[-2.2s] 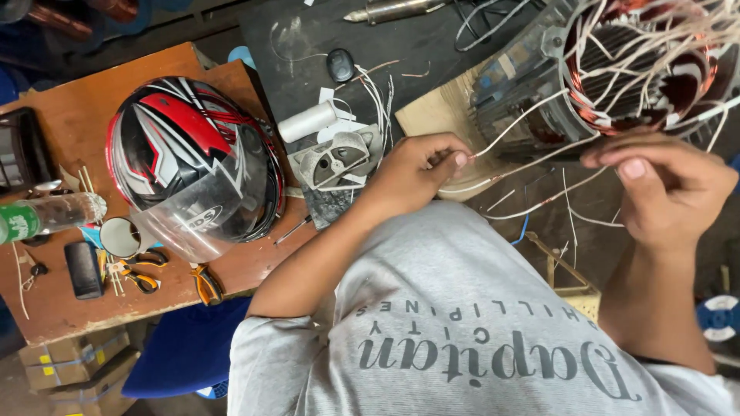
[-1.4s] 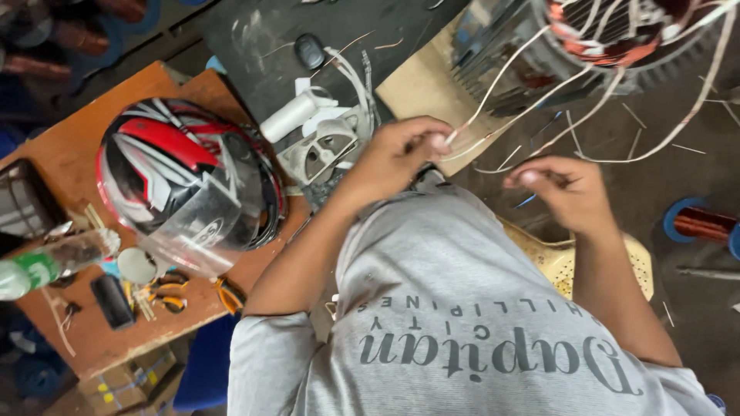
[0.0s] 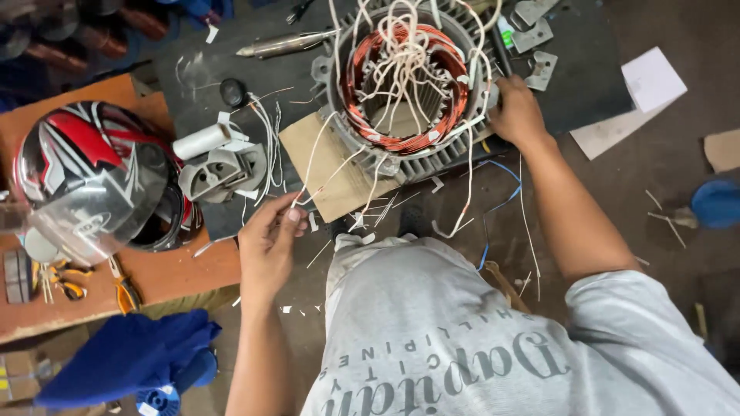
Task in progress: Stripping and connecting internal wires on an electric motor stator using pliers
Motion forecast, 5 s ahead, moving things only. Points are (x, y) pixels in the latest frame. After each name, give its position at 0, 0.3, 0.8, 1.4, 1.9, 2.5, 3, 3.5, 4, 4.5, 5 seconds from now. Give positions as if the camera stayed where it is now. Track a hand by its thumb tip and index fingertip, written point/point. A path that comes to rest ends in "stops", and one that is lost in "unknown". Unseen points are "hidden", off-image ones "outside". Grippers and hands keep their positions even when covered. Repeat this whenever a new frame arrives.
orange-handled long-nose pliers: (123, 287) (123, 287) (123, 287) (135, 287) (102, 330) (338, 211) (326, 198) (321, 192) (324, 195) (320, 219) (303, 231)
white stator lead wire: (305, 187) (275, 155) (275, 155) (275, 155) (275, 155) (275, 155) (262, 160) (257, 166) (263, 170) (256, 164) (251, 164)
left hand: (293, 209)/(299, 194) (270, 209)/(261, 186) (169, 252)/(151, 243) (160, 287)/(145, 300) (137, 310)/(130, 320) (266, 223)/(264, 197) (236, 165)/(242, 162) (234, 168)/(240, 167) (238, 171)/(244, 172) (226, 174)/(239, 177) (216, 175)/(233, 175)
right hand: (497, 105)/(495, 86) (519, 95)/(516, 82) unknown

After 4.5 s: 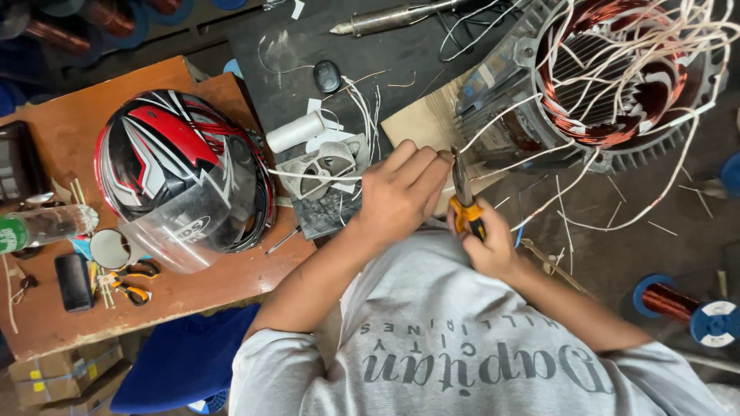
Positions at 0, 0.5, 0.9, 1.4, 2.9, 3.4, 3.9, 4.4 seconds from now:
orange-handled long-nose pliers: (466, 208) (483, 228) (500, 223) (573, 189) (584, 303) (526, 320) (524, 305) (534, 151)
white stator lead wire: (458, 153) (454, 153) (448, 152) (447, 139) (451, 145) (455, 147) (456, 146) (456, 155)
left hand: (447, 165)/(447, 167) (439, 167)/(441, 166) (436, 160)/(430, 164) (427, 147)/(431, 148) (436, 152)/(438, 159) (444, 144)/(448, 162) (444, 147)/(447, 162) (445, 164)/(439, 168)
right hand: (458, 234)/(461, 225) (489, 258)/(493, 254) (521, 260)/(508, 245) (568, 215)/(614, 215) (575, 273)/(600, 262) (549, 278)/(594, 288) (552, 270)/(580, 268) (563, 102)/(561, 80)

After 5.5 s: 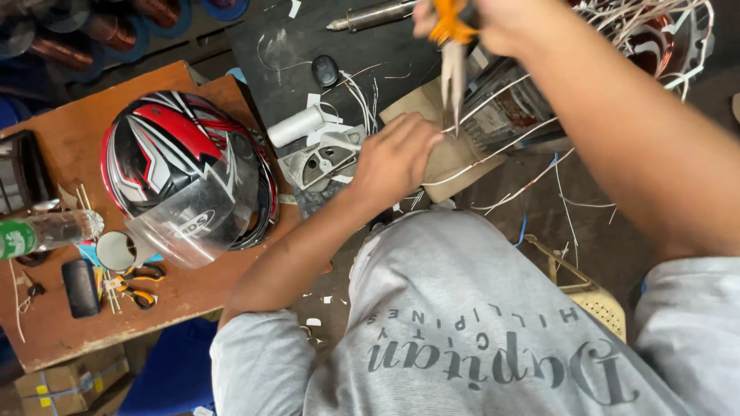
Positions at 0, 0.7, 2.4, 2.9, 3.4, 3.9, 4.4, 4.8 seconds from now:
orange-handled long-nose pliers: (451, 32) (564, 196) hidden hidden (575, 56) (603, 137) (566, 129) (555, 144)
white stator lead wire: (451, 128) (454, 121) (447, 118) (443, 115) (439, 117) (447, 140) (449, 144) (453, 142)
left hand: (439, 137)/(433, 142) (442, 121)/(441, 138) (437, 132)/(433, 136) (429, 128)/(432, 126) (436, 112)/(441, 131) (447, 151)/(442, 152) (440, 150)/(438, 154) (440, 153)/(441, 151)
right hand: outside/(447, 9) (574, 220)/(635, 210) unknown

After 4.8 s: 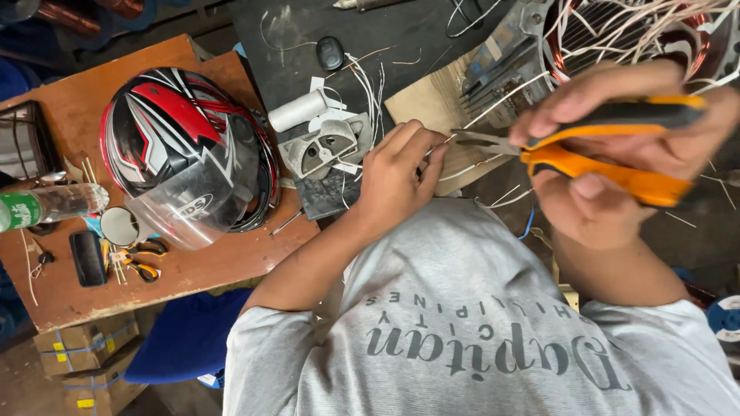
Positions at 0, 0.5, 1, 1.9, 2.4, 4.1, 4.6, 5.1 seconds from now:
orange-handled long-nose pliers: (555, 150) (528, 149) (525, 179) (434, 69) hidden outside outside (564, 162)
white stator lead wire: (454, 135) (453, 140) (450, 139) (456, 137) (453, 128) (441, 129) (472, 158) (466, 148)
left hand: (440, 146)/(441, 144) (443, 147)/(438, 154) (438, 146)/(441, 148) (443, 145)/(441, 154) (444, 140)/(454, 135) (434, 143)/(426, 149) (462, 166)/(468, 179) (454, 154)/(458, 169)
right hand: (581, 164)/(677, 97) (544, 157)/(617, 117) (525, 192)/(558, 154) (404, 39)/(408, 46) unknown

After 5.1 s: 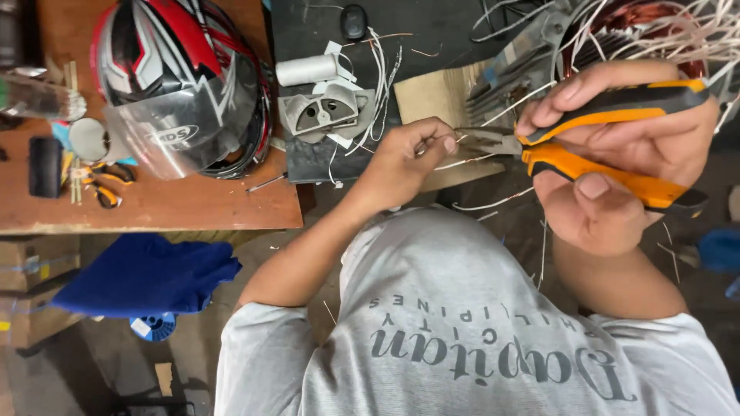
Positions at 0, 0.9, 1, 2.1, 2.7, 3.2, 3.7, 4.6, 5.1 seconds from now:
orange-handled long-nose pliers: (555, 146) (521, 156) (524, 155) (474, 106) (444, 64) (462, 51) (607, 62) (698, 269) (722, 127)
white stator lead wire: (464, 136) (463, 146) (463, 147) (459, 140) (455, 121) (447, 115) (443, 133) (424, 139) (389, 96)
left hand: (452, 140)/(451, 155) (453, 152)/(453, 163) (453, 152)/(451, 163) (450, 148)/(448, 150) (443, 128)/(436, 137) (433, 126)/(440, 121) (428, 144)/(440, 137) (422, 140)/(423, 158) (278, 155)/(289, 159)
right hand: (590, 159)/(608, 138) (569, 172)/(620, 152) (574, 169)/(621, 146) (449, 80)/(457, 70) (421, 19)/(439, 25) outside outside/(706, 40) (729, 263)/(718, 250) outside

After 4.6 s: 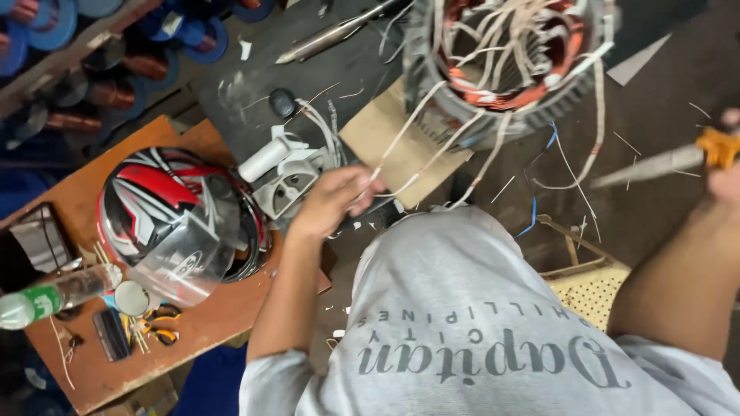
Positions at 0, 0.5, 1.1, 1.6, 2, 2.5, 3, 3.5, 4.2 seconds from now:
orange-handled long-nose pliers: (711, 150) (646, 15) (626, 12) (626, 12) (626, 12) (626, 12) (626, 12) (626, 12) hidden
motor stator with copper windings: (509, 49) (509, 49) (509, 49) (509, 49) (509, 49) (490, 35) (490, 43) (504, 22) (489, 63)
white stator lead wire: (379, 169) (344, 142) (358, 134) (358, 134) (358, 134) (358, 134) hidden hidden hidden
brown cardboard sheet: (402, 148) (402, 148) (402, 148) (402, 148) (402, 148) (402, 148) (435, 166) (501, 153) (473, 157)
left hand: (368, 178)/(380, 190) (272, 241)/(282, 240) (406, 194)/(396, 172) (366, 213)/(373, 210) (318, 170)/(322, 157) outside (398, 15)/outside (474, 118)/(412, 77) (345, 200)/(344, 187)
right hand: outside/(730, 117) outside outside (651, 69)/(648, 70) (596, 165)/(597, 160) (573, 96)/(590, 54) (594, 64)/(593, 11) outside (440, 233)/(437, 206)

